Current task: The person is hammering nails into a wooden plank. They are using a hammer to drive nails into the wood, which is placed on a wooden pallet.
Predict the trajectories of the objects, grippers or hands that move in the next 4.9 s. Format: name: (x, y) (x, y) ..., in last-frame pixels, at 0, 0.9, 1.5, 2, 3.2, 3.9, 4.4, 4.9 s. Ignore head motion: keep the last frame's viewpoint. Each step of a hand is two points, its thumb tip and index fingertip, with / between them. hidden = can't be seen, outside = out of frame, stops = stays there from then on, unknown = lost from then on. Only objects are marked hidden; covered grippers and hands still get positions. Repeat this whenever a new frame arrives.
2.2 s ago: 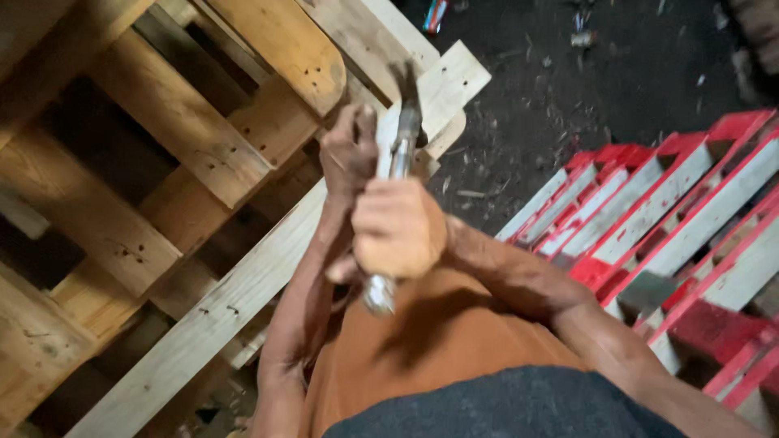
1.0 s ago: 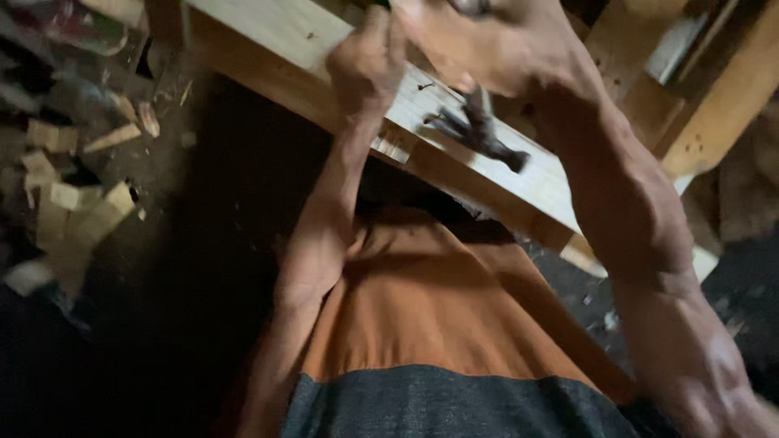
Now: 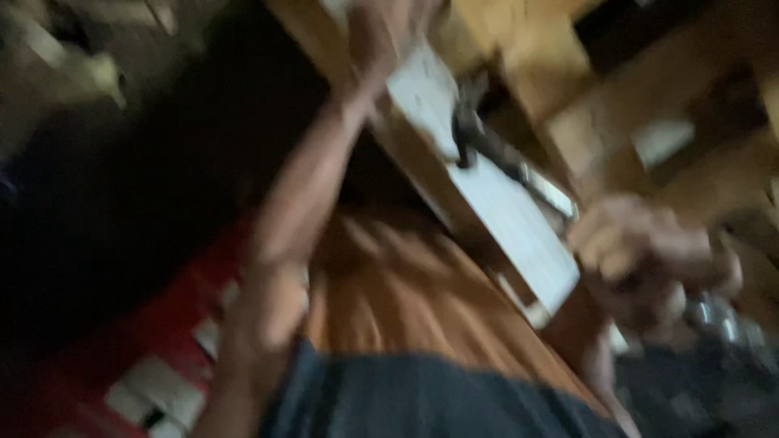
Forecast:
claw hammer with metal handle: (554, 204) (467, 67) (537, 211) (487, 105) outside outside outside outside
pale whitish wooden plank: (432, 109) (424, 142) (434, 146) (382, 88) outside outside outside outside
left hand: (428, 77)/(406, 83) (407, 14)/outside (419, 52)/(418, 90) outside/(373, 32) outside outside outside outside
right hand: (641, 307)/(616, 292) outside (649, 243)/(638, 259) (577, 99)/(553, 106) outside outside unknown

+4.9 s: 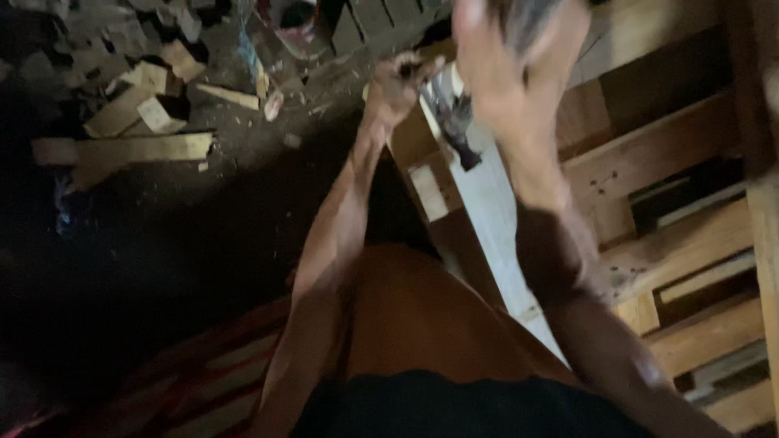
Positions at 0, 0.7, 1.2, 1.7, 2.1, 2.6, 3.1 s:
claw hammer with metal handle: (487, 73) (544, 244) (495, 146) (499, 120) (560, 253) (558, 383) outside
pale whitish wooden plank: (536, 322) (565, 353) (479, 235) (479, 235) (479, 235) (479, 235) (584, 401)
left hand: (437, 62)/(424, 62) (465, 88)/(462, 116) outside outside (537, 115)/(523, 112) (625, 406)/(652, 382) (566, 330)/(541, 293)
right hand: (537, 0)/(535, 31) (593, 340)/(575, 318) (525, 143)/(529, 141) (526, 135)/(530, 141) (612, 325)/(614, 304) (509, 381)/(508, 381) outside

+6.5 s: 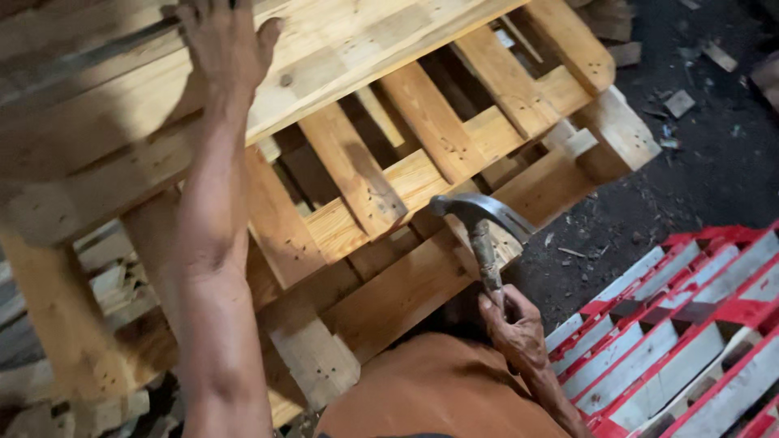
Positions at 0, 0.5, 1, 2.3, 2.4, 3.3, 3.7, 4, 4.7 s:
claw hammer with metal handle: (489, 268) (498, 266) (515, 246) (392, 363) (380, 383) (302, 437) (315, 437) (338, 391) (288, 431)
pale whitish wooden plank: (268, 43) (322, 26) hidden hidden hidden hidden hidden hidden hidden
tan wooden plank with dark knot: hidden (181, 22) hidden (499, 199) (505, 220) (492, 214) (498, 220) stops
left hand: (277, 24)/outside outside unknown
right hand: (484, 300)/(489, 311) (491, 302)/(500, 315) (507, 280)/(513, 287) (413, 398)/(417, 392) (398, 412)/(399, 404) outside/(299, 412) outside/(314, 412) (360, 425)/(343, 389) (314, 437)/(289, 412)

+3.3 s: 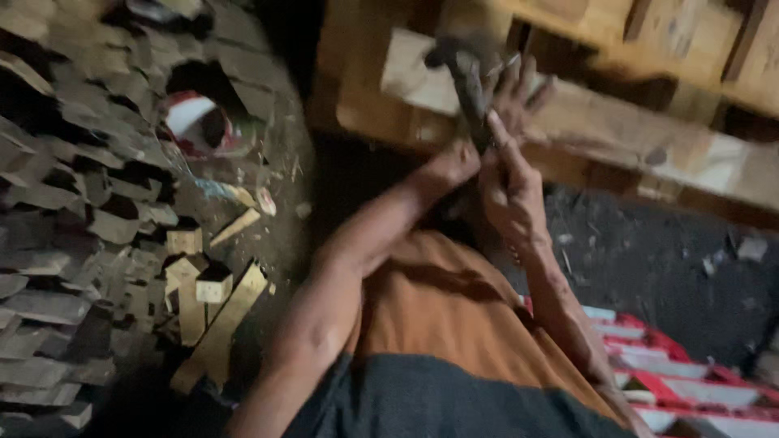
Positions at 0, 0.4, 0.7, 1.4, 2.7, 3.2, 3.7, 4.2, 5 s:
claw hammer with metal handle: (482, 134) (502, 144) (564, 128) (474, 116) (464, 163) (484, 173) outside outside outside
left hand: (547, 154)/(551, 86) (548, 149)/(548, 84) (549, 153)/(546, 87) (551, 143)/(553, 76) (545, 147)/(550, 83) (529, 162)/(533, 100) (637, 185)/(671, 126) (666, 187)/(692, 138) (669, 190)/(693, 143)
right hand: (498, 161)/(508, 109) (513, 168)/(528, 121) (542, 176)/(570, 130) (495, 144)/(497, 100) (480, 191)/(485, 151) (488, 204)/(500, 162) outside outside outside

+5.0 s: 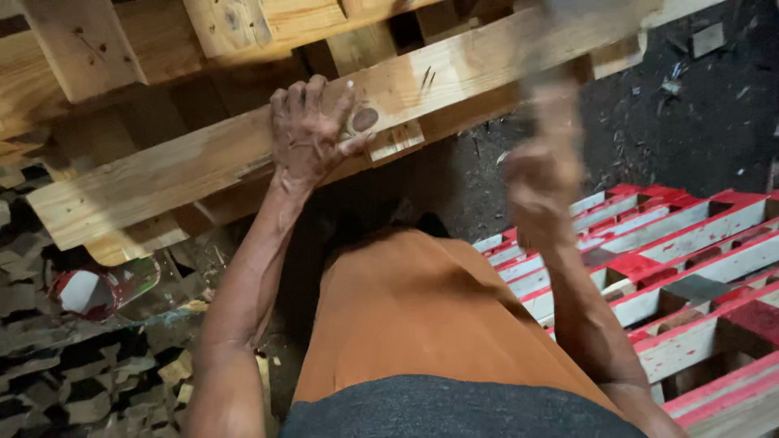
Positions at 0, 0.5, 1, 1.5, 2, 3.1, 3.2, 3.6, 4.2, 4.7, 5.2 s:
claw hammer with metal handle: (548, 103) (524, 118) (469, 135) (463, 153) (482, 127) (747, 110) (747, 105) (713, 86) (763, 53) (754, 21) outside
tan wooden plank with dark knot: (408, 88) (408, 88) (408, 88) (408, 88) (408, 88) (469, 54) (451, 64) (307, 146) (271, 141) stops
left hand: (373, 140)/(347, 88) (372, 137)/(345, 86) (372, 132)/(344, 79) (368, 142)/(343, 89) (377, 132)/(350, 84) (596, 49)/(586, 8) (564, 65)/(555, 21) (449, 131)/(466, 62) (508, 97)/(548, 6) stops
right hand: (525, 152)/(547, 100) (510, 152)/(520, 101) (485, 150)/(492, 104) (463, 176)/(473, 139) (496, 165)/(503, 115) (720, 127)/(724, 124) (722, 123)/(731, 116) (691, 105)/(702, 96) (739, 87)/outside (723, 70)/(772, 12) (753, 84)/outside

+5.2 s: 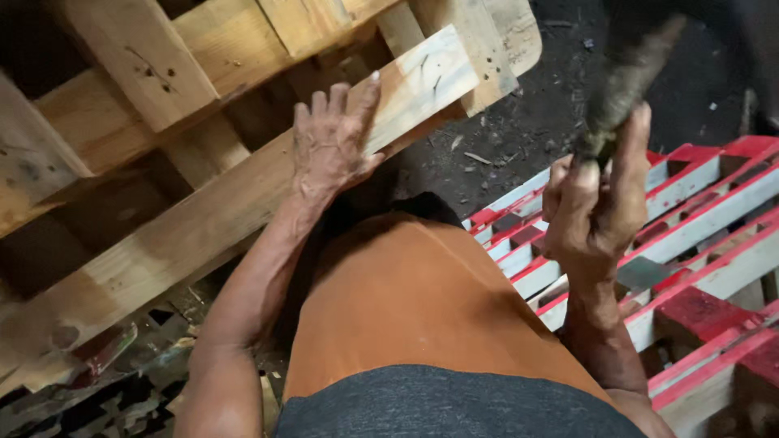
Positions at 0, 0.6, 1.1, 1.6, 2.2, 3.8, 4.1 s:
claw hammer with metal handle: (602, 134) (481, 116) (480, 124) (495, 153) (621, 169) (512, 92) (437, 149)
tan wooden plank with dark knot: (116, 282) (116, 282) (116, 282) (116, 282) (107, 248) (173, 221) (158, 247)
left hand: (379, 160)/(374, 78) (378, 157)/(377, 85) (381, 163)/(374, 89) (375, 168)/(367, 93) (389, 94)/(353, 102) (431, 62)/(415, 66) (449, 39)/(436, 35)
right hand: (570, 172)/(607, 125) (493, 149)/(500, 97) (492, 154)/(496, 108) (499, 180)/(508, 140) (633, 175)/(606, 151) (520, 16)/(522, 68) (379, 147)/(424, 168)

